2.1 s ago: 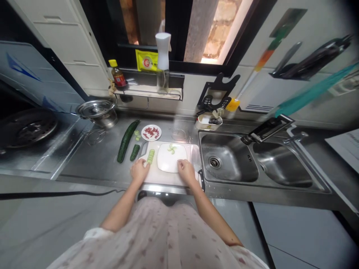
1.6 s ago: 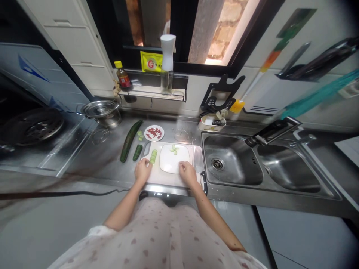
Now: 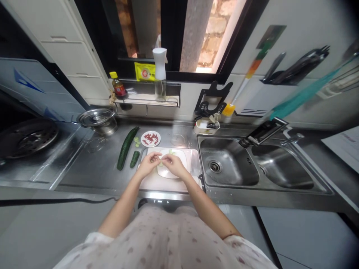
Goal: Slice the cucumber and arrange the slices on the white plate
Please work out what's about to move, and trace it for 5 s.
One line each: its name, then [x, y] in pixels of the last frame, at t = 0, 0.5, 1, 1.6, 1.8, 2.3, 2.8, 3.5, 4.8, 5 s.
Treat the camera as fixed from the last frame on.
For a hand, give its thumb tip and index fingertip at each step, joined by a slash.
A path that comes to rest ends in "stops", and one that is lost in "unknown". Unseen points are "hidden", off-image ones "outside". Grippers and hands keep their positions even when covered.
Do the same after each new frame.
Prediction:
thin cucumber slice: [160, 159] [169, 154] [175, 155] [178, 155] [179, 155] [180, 160] [180, 162] stops
left hand: [162, 160]/[162, 156] [166, 152]/[168, 154] [175, 152]/[174, 148] [179, 155]/[177, 149] [179, 156]/[178, 150] [179, 160]/[180, 155] [177, 162]/[179, 158] stops
right hand: [163, 160]/[161, 160] [173, 153]/[172, 155] [178, 154]/[177, 155] [181, 156]/[180, 158] [182, 157]/[181, 159] [184, 162]/[182, 162] [183, 164]/[182, 165] stops

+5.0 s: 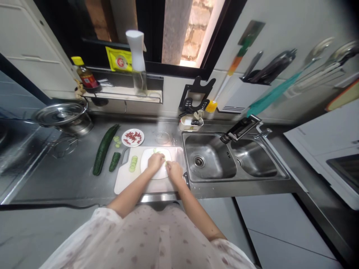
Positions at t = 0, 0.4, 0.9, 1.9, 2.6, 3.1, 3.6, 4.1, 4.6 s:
thin cucumber slice: [132, 169] [132, 169] [132, 169] [132, 169] [132, 169] [138, 169] [145, 169] stops
left hand: [163, 159]/[164, 158] [164, 160]/[165, 158] [163, 159]/[165, 157] [128, 171]/[130, 169] [131, 168]/[130, 167] [140, 164]/[138, 163] [145, 164]/[145, 163] [145, 160]/[149, 165] [148, 165]/[147, 160]
right hand: [167, 165]/[167, 165] [168, 165]/[168, 165] [169, 165]/[168, 165] [170, 169]/[168, 167] [169, 170]/[166, 169] [157, 166]/[155, 162] [149, 164]/[148, 166] [151, 162]/[149, 165] [150, 165]/[149, 167]

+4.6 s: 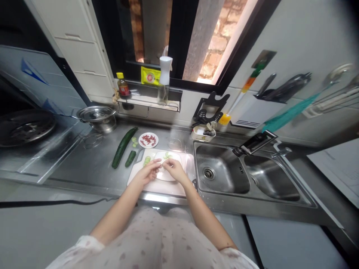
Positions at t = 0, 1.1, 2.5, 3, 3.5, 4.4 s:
thin cucumber slice: [161, 164] [164, 164] [174, 165] stops
left hand: [161, 164]/[161, 160] [164, 166]/[163, 161] [172, 168]/[172, 166] [173, 165]/[173, 164] [173, 165]/[172, 164] [173, 168]/[175, 167]
right hand: [164, 164]/[162, 166] [166, 167]/[165, 169] [177, 166]/[177, 167] [178, 164]/[177, 164] [178, 163]/[178, 163] [182, 165]/[182, 166]

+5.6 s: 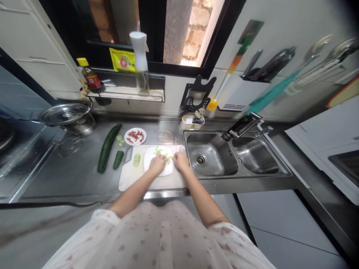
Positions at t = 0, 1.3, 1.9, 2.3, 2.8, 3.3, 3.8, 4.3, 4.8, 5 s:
thin cucumber slice: [136, 164] [136, 164] [136, 164] [136, 164] [136, 164] [136, 164] [135, 162] [146, 163] [150, 162] [151, 162]
left hand: [165, 162]/[168, 161] [164, 162]/[166, 163] [163, 161]/[167, 160] [147, 163]/[150, 159] [131, 166]/[131, 163] [135, 164]/[133, 162] [134, 162]/[133, 161] [144, 161]/[144, 159] [151, 163]/[150, 158] [152, 162]/[150, 157]
right hand: [174, 157]/[175, 158] [175, 157]/[175, 158] [179, 158]/[176, 158] [181, 163]/[178, 163] [177, 168]/[174, 168] [176, 170]/[174, 171] [174, 170]/[172, 171] [162, 162]/[160, 160] [153, 161]/[152, 161] [154, 161]/[153, 163]

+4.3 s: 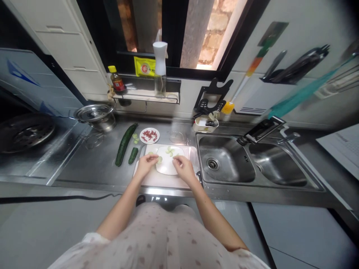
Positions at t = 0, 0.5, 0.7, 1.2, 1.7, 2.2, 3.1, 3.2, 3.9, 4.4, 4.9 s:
thin cucumber slice: [159, 160] [164, 159] [164, 159] [166, 156] [168, 155] [169, 155] [170, 155] [170, 158] [169, 166] stops
left hand: [158, 159]/[158, 157] [164, 160]/[163, 156] [165, 160]/[163, 155] [165, 155]/[166, 156] [168, 156]/[166, 150] [168, 156]/[166, 147] [170, 158]/[169, 152] [169, 160]/[169, 154] [165, 166]/[169, 161] [166, 166]/[169, 163] [167, 166]/[168, 166]
right hand: [174, 161]/[172, 159] [166, 159]/[165, 159] [166, 159]/[166, 161] [170, 156]/[168, 158] [171, 157]/[169, 158] [171, 157]/[171, 160] [172, 160]/[172, 162] [172, 162]/[171, 164] [172, 168]/[171, 169] stops

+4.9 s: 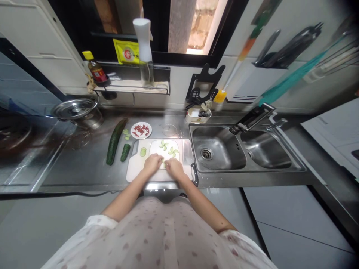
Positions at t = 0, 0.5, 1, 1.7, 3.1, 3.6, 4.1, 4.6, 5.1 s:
thin cucumber slice: [143, 153] [143, 153] [143, 153] [143, 153] [143, 153] [143, 152] [152, 151] [158, 151] [160, 154]
left hand: [161, 160]/[163, 160] [162, 161]/[163, 160] [162, 161]/[162, 160] [161, 161]/[162, 161] [144, 153]/[140, 152] [143, 153]/[142, 152] [152, 151]/[151, 149] [159, 154]/[158, 150] [157, 150]/[160, 155]
right hand: [167, 164]/[166, 165] [166, 164]/[166, 165] [165, 165]/[164, 165] [165, 164]/[164, 164] [175, 161]/[172, 158] [175, 162]/[172, 159] [168, 154]/[165, 151] [160, 152]/[159, 153] [163, 152]/[161, 153]

